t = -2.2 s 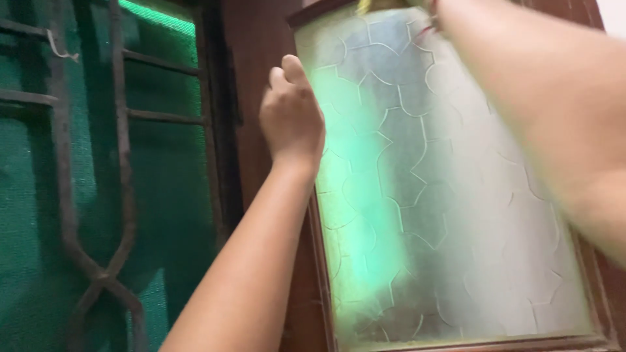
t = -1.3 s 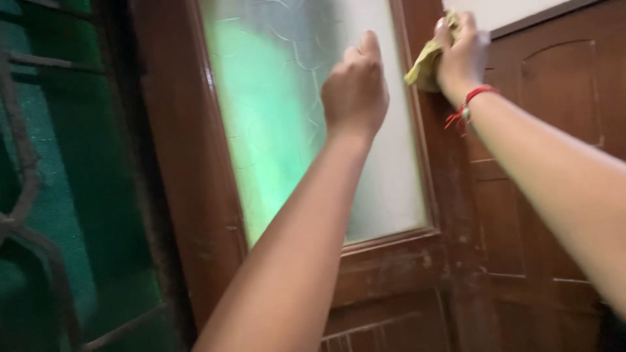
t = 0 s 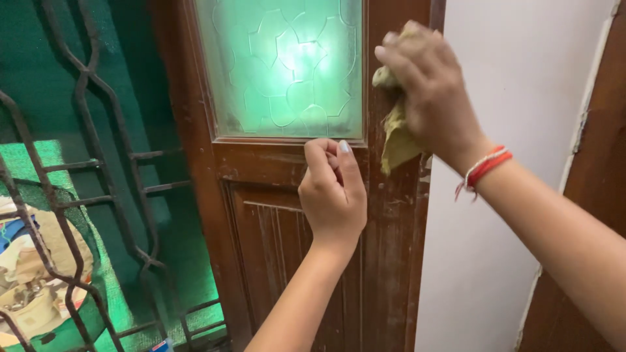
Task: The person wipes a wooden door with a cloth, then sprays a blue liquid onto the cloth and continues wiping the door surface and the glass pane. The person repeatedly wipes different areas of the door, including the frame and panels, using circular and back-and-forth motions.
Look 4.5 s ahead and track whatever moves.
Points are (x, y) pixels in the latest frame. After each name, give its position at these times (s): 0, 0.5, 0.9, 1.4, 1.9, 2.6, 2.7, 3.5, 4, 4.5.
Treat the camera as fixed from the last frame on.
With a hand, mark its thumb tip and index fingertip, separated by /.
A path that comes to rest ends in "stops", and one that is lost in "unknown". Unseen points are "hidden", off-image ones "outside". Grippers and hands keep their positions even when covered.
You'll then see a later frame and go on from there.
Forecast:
yellow-green cloth: (399, 103) (408, 150) (381, 331) (384, 304) (399, 193) (384, 236) (381, 283) (370, 263) (359, 310) (363, 263)
left hand: (346, 148)/(342, 157) (352, 194)/(348, 206) (330, 222)/(328, 232) (325, 247)/(324, 258) (347, 246)/(345, 260) (327, 255)/(326, 268) (325, 259)/(324, 272) (347, 254)/(344, 225) (350, 304)/(349, 288) (348, 260)/(348, 244)
right hand: (400, 99)/(379, 75) (403, 158)/(383, 132) (400, 338)/(372, 312) (398, 317)/(374, 298) (387, 232)/(379, 189) (385, 255)/(369, 230) (386, 303)/(366, 280) (367, 246)/(360, 234) (320, 223)/(311, 213) (346, 188)/(354, 173)

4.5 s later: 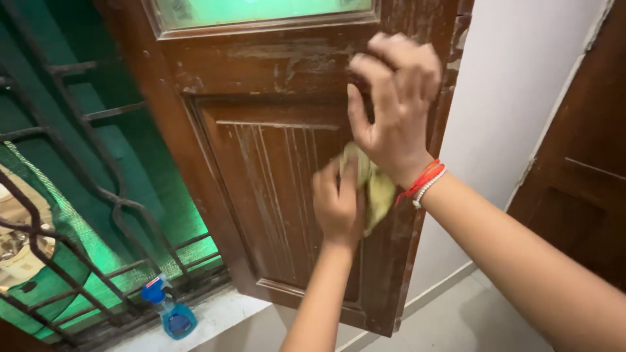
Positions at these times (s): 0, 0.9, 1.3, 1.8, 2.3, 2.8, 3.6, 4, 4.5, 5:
yellow-green cloth: (370, 186) (360, 236) (359, 178) (362, 150) (310, 157) (355, 182) (359, 238) (363, 161) (379, 302) (277, 222)
dark brown wooden shutter with glass pane: (284, 66) (281, 71) (275, 66) (289, 64) (287, 65) (268, 67) (277, 58) (292, 49) (289, 56) (293, 41)
left hand: (351, 182)/(352, 163) (344, 220)/(348, 207) (340, 178)/(346, 159) (342, 154)/(343, 132) (286, 162)/(285, 151) (346, 182)/(345, 161) (346, 228)/(349, 217) (347, 172)/(341, 152) (362, 299)/(359, 279) (281, 235)/(264, 219)
right hand: (352, 89)/(366, 63) (367, 42)/(440, 39) (365, 40)/(438, 37) (386, 44)/(459, 35) (382, 45)/(460, 53) (371, 46)/(445, 46) (379, 37)/(455, 39) (385, 28)/(467, 29) (390, 28)/(472, 17) (301, 210)/(289, 179)

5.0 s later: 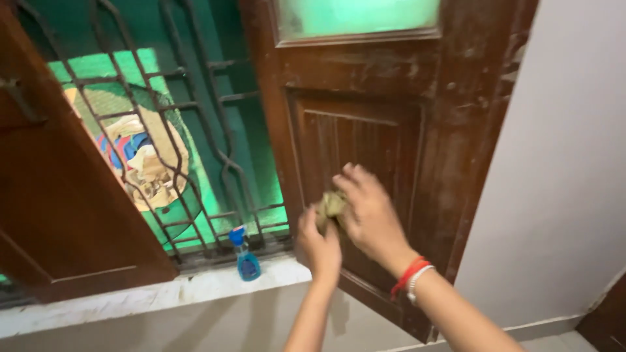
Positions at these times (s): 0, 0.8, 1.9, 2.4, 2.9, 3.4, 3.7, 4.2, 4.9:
yellow-green cloth: (330, 208) (208, 194) hidden (112, 206) outside outside (53, 226) (248, 229) (196, 234)
blue spray bottle: (246, 256) (246, 256) (246, 256) (246, 256) (246, 256) (246, 256) (246, 256) (246, 256) (185, 212)
orange-brown wooden shutter with glass pane: (49, 166) (49, 166) (25, 139) outside outside outside stops
left hand: (330, 223)/(320, 207) (201, 186)/(198, 185) (99, 103)/(40, 98) (40, 122)/outside outside outside (60, 214)/(47, 205) (252, 228)/(238, 217) (201, 232)/(181, 224)
right hand: (349, 200)/(345, 173) (203, 200)/(207, 190) (119, 142)/(126, 135) (72, 170)/(80, 170) outside outside (61, 205)/(47, 221) (267, 230)/(275, 210) (236, 221)/(246, 221)

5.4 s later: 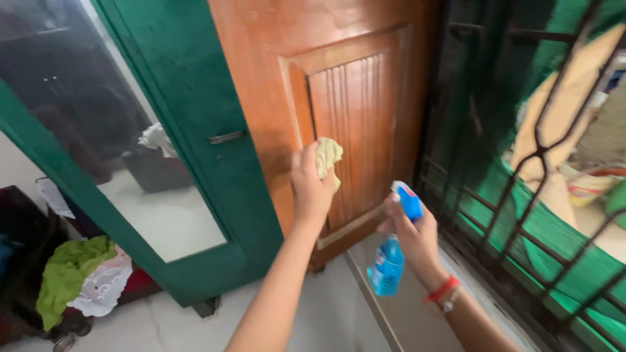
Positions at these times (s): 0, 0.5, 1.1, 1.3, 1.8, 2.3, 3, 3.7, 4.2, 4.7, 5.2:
yellow-green cloth: (328, 158) (297, 136) (335, 162) (340, 174) (326, 148) (330, 145) stops
blue spray bottle: (393, 244) (343, 189) (363, 181) (372, 183) (356, 157) (328, 159) (314, 174) (325, 181) (324, 180) (326, 178) (324, 194)
orange-brown wooden shutter with glass pane: (333, 49) (326, 30) (343, 15) stops
left hand: (330, 168)/(318, 143) (296, 147)/(295, 125) (323, 162)/(331, 158) (340, 177)/(329, 168) (351, 175)/(345, 146) (328, 148)/(321, 140) (312, 143)/(305, 144) (325, 145)/(320, 157) (336, 141)/(316, 159) (342, 144)/(322, 159) (339, 161)/(324, 175)
right hand: (398, 201)/(391, 203) (336, 155)/(332, 161) (348, 157)/(341, 163) (357, 159)/(347, 162) (335, 137)/(335, 141) (327, 129)/(321, 139) (338, 128)/(323, 130) (336, 131)/(323, 133) (334, 131)/(323, 132) (335, 136)/(322, 136) (339, 131)/(327, 132)

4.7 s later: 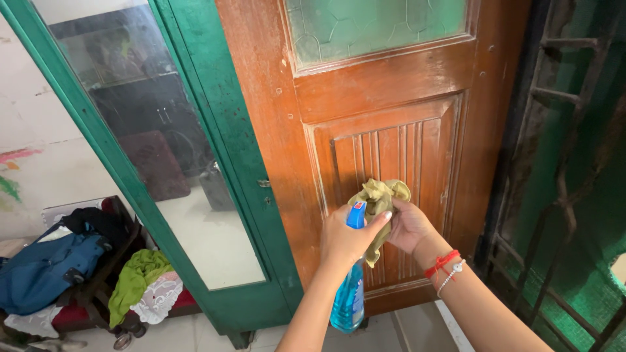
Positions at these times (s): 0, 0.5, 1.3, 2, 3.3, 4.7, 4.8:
yellow-green cloth: (381, 207) (384, 203) (405, 223) (518, 268) (328, 74) (311, 83) (304, 91)
blue spray bottle: (350, 272) (346, 290) (386, 289) (500, 327) hidden hidden hidden
orange-brown wooden shutter with glass pane: (379, 83) (379, 83) (379, 83) (379, 83) (375, 66) (349, 74) (349, 80)
left hand: (390, 216)/(365, 228) (385, 235)/(365, 247) (419, 246)/(406, 245) (521, 332)/(489, 305) (247, 47)/(229, 57) (227, 62)/(237, 87) (227, 63)/(238, 88)
right hand: (391, 195)/(376, 193) (397, 190)/(383, 188) (413, 217)/(399, 213) (521, 273)/(527, 256) (314, 82)/(315, 50) (301, 96)/(297, 67) (305, 112)/(287, 87)

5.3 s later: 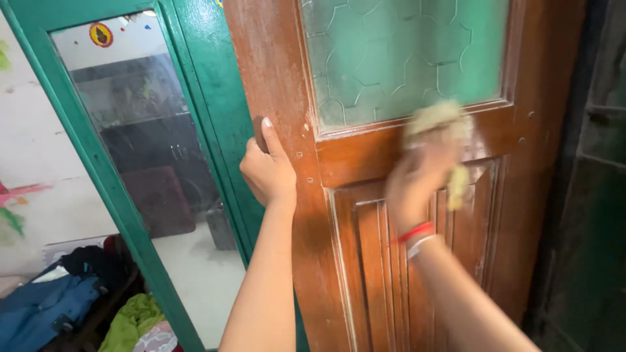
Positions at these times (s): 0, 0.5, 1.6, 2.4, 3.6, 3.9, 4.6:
yellow-green cloth: (440, 137) (515, 112) (357, 196) (424, 189) (372, 291) (385, 351) (401, 213)
orange-brown wooden shutter with glass pane: (406, 145) (401, 151) (413, 147) (420, 152) (418, 156) (415, 153) (425, 149)
left hand: (267, 121)/(273, 145) (265, 123)/(271, 144) (265, 129)/(270, 150) (275, 159)/(275, 174) (288, 209)/(284, 227) stops
right hand: (424, 150)/(443, 134) (486, 135)/(478, 113) (347, 208)/(352, 195) (415, 198)/(427, 185) (366, 304)/(350, 289) outside (398, 234)/(385, 218)

